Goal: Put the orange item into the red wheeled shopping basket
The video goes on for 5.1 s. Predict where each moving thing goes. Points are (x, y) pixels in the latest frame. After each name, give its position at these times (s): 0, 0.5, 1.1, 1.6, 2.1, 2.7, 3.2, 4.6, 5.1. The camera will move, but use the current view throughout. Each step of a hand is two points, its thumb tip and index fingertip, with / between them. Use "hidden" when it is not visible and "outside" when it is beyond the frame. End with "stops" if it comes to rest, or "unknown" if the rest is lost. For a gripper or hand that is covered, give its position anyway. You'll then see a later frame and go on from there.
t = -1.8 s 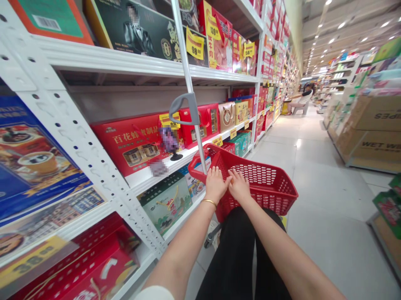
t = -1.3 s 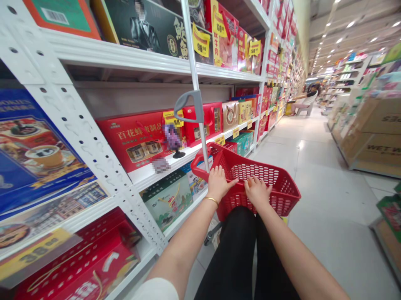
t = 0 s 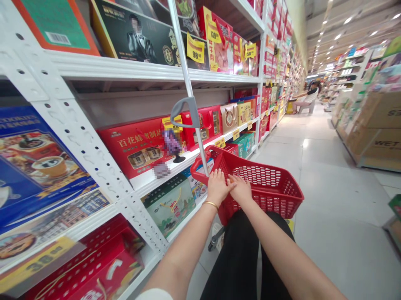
small orange item: (229, 181) (260, 189) (240, 184) (249, 186) (257, 188) hidden hidden hidden hidden
right hand: (230, 181)/(230, 176) (259, 186)/(258, 182) (241, 183)/(240, 178) (248, 184)/(248, 179) (255, 186)/(255, 180) (232, 181)/(230, 175) (263, 186)/(263, 181) (252, 183)/(251, 181) (245, 183)/(245, 180)

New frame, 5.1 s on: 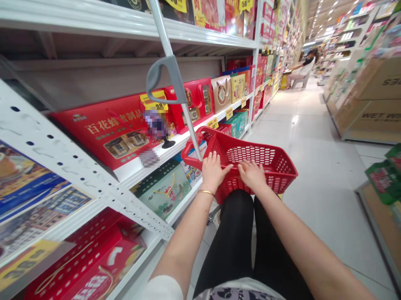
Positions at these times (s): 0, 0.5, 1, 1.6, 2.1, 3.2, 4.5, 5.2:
small orange item: hidden (254, 173) (259, 175) (265, 176) hidden (251, 173) hidden hidden
right hand: (241, 166)/(241, 162) (257, 167)/(255, 164) (233, 166)/(232, 162) (265, 166)/(263, 166) (226, 167)/(225, 160) (252, 168)/(251, 163) (231, 168)/(231, 161) (253, 168)/(254, 164)

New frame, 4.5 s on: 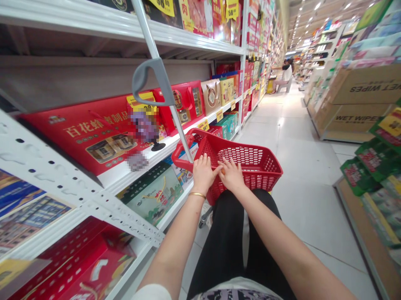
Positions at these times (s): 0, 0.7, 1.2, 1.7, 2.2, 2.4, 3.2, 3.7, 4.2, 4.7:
right hand: (221, 169)/(221, 162) (242, 168)/(243, 164) (224, 167)/(223, 162) (236, 167)/(236, 163) (240, 168)/(240, 163) (233, 168)/(233, 163) (233, 168)/(232, 162) (245, 167)/(243, 165) (215, 168)/(214, 162) (248, 167)/(248, 164)

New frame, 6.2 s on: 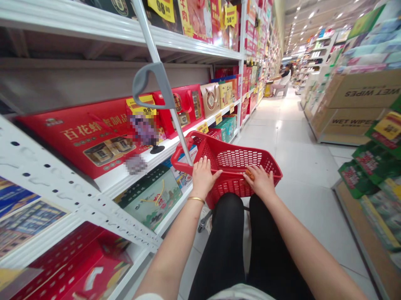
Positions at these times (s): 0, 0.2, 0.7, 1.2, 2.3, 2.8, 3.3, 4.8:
small orange item: (249, 174) (247, 173) (236, 174) hidden (238, 173) (241, 173) (243, 174) hidden
right hand: (246, 173)/(246, 166) (245, 172)/(246, 167) (234, 174)/(233, 167) (218, 173)/(219, 160) (237, 172)/(236, 166) (221, 171)/(219, 165) (240, 170)/(240, 166) (238, 170)/(238, 167)

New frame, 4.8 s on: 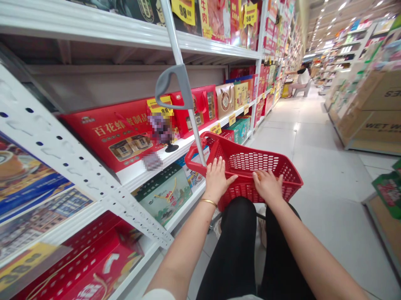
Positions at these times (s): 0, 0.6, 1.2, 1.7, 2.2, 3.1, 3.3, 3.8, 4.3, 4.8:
small orange item: hidden (269, 180) hidden hidden hidden hidden hidden hidden (265, 180) (249, 180)
right hand: (253, 174)/(253, 171) (266, 175)/(264, 171) (254, 176)/(252, 170) (234, 175)/(232, 167) (257, 173)/(256, 169) (235, 177)/(234, 168) (250, 177)/(249, 170) (229, 176)/(228, 167) (262, 177)/(262, 171) (248, 177)/(247, 170)

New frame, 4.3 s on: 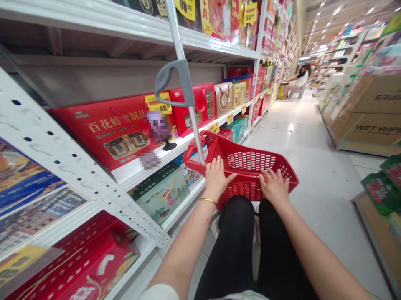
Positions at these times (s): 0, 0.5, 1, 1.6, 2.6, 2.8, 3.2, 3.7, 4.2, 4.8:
small orange item: (263, 179) (247, 179) hidden hidden hidden (259, 179) (262, 180) (266, 180) (243, 176) (232, 174)
right hand: (260, 176)/(260, 171) (247, 177)/(246, 170) (230, 176)/(230, 167) (249, 175)/(250, 170) (233, 177)/(231, 167) (257, 178)/(256, 171) (237, 176)/(235, 167) (263, 177)/(262, 171) (244, 177)/(242, 169) (230, 177)/(229, 167)

